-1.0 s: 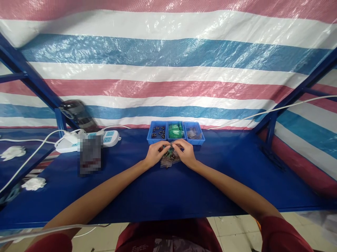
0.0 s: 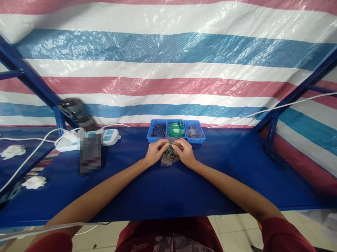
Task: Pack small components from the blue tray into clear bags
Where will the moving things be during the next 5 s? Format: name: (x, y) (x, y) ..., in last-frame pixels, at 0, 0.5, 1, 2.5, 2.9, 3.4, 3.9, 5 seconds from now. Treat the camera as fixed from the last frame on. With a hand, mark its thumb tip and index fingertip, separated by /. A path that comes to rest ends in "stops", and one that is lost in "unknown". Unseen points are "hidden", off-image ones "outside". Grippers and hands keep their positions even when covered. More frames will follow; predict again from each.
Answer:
small clear plastic bag: (171, 141) (172, 142) (172, 143) (172, 150) (172, 150) (173, 148) (173, 148) (171, 145)

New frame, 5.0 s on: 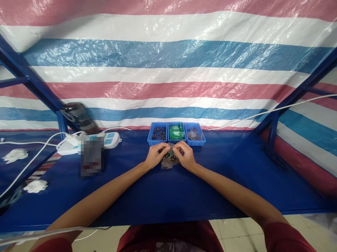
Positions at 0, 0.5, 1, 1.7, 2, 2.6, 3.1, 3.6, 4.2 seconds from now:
small clear plastic bag: (172, 148) (172, 148) (172, 147) (172, 148) (172, 148) (172, 148) (171, 149) (172, 148) (185, 130)
left hand: (169, 149)/(170, 149) (169, 148)/(170, 149) (169, 149)/(170, 150) (169, 149)/(170, 150) (169, 149)/(170, 149) (169, 150)/(170, 149) (169, 149)/(171, 148) (170, 150)/(170, 148) (166, 147)/(167, 142)
right hand: (175, 149)/(174, 151) (175, 149)/(174, 151) (175, 149)/(173, 150) (175, 149)/(173, 150) (174, 149)/(172, 151) (175, 149)/(173, 151) (173, 150)/(172, 152) (174, 149)/(173, 152) (188, 134)/(187, 137)

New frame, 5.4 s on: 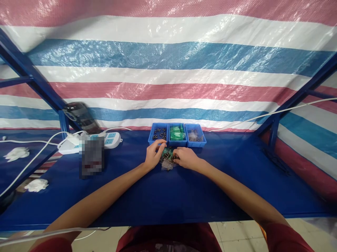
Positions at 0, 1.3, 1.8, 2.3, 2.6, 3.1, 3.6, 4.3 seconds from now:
left hand: (164, 145)/(166, 142) (167, 147)/(169, 144) (169, 150)/(171, 147) stops
right hand: (174, 161)/(175, 157) (174, 151)/(175, 148) (174, 150)/(176, 150) (177, 149)/(173, 147) (177, 149)/(175, 154) (176, 149)/(173, 151) stops

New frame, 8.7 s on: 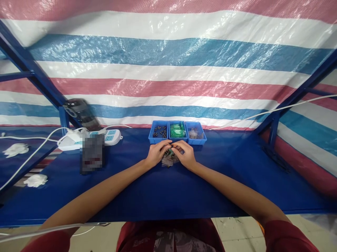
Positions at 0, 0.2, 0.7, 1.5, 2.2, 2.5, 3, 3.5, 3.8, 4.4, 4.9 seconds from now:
small black component: (172, 143) (172, 144) (172, 144) (164, 134) (164, 133) hidden hidden hidden hidden hidden hidden
small clear zip bag: hidden hidden hidden hidden hidden hidden (170, 157) (169, 148) (173, 144) stops
left hand: (169, 147)/(171, 142) (169, 147)/(171, 142) (170, 148)/(172, 143) (163, 136)/(164, 133) (165, 134)/(167, 131) (165, 162)/(165, 157) (165, 158)/(164, 161) (169, 144)/(169, 146) (171, 138)/(171, 140) (174, 149)/(172, 132) (159, 144)/(164, 134)

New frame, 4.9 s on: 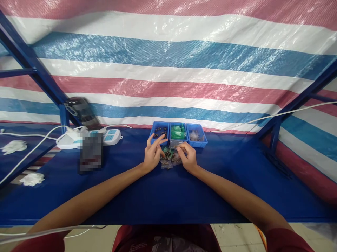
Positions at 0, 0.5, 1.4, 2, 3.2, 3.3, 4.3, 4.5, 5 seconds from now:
left hand: (160, 146)/(165, 135) (160, 145)/(162, 137) (161, 147)/(168, 148) (160, 147)/(167, 148) (160, 145)/(166, 143) (162, 146)/(167, 146) (161, 148)/(167, 148) (162, 145)/(168, 144) (172, 150)/(173, 149)

